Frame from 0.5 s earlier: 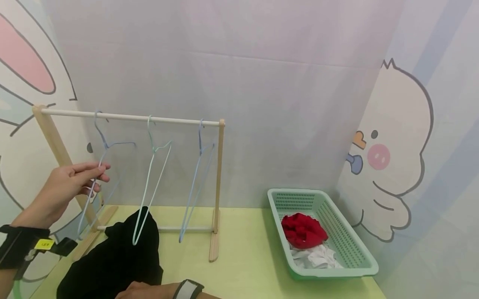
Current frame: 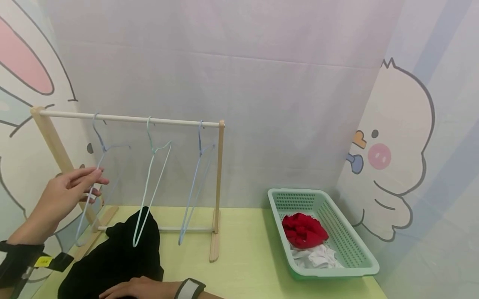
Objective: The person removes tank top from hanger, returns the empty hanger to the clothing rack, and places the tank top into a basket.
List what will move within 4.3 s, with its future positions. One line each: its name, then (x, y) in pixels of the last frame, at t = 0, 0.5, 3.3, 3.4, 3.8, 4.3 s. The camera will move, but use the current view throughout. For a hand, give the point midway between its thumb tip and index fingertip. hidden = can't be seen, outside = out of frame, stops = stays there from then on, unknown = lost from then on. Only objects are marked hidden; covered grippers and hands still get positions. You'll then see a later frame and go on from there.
black tank top: (118, 259) (118, 259) (137, 263) (138, 262) (152, 268) (160, 267)
left hand: (106, 172) (80, 213) unknown
right hand: outside (128, 285) (143, 278) (146, 274) (160, 261) (170, 255)

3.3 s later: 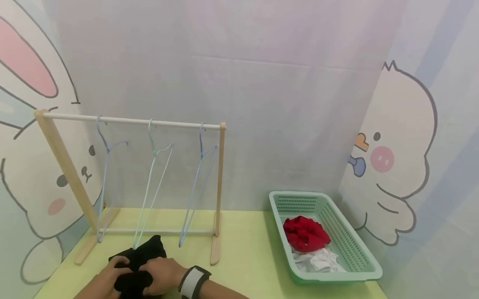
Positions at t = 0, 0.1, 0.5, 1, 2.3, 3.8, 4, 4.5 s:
black tank top: (138, 266) (139, 265) (153, 271) (161, 270) (207, 256) (261, 229) (267, 227) (285, 217)
right hand: (144, 280) (147, 276) (161, 264) (171, 257) (215, 235) (265, 215) (272, 211) (288, 203)

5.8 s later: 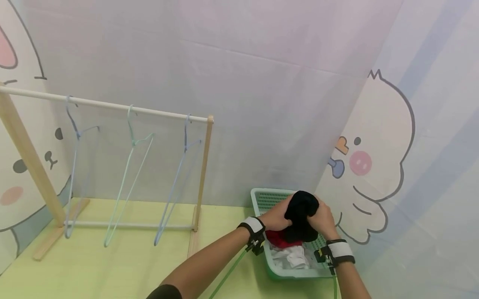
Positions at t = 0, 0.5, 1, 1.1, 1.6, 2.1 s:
left hand: (298, 206) (297, 213) (296, 214) (297, 215) (286, 225) (250, 250)
right hand: (309, 203) (312, 212) (300, 210) (302, 211) (305, 210) (306, 206)

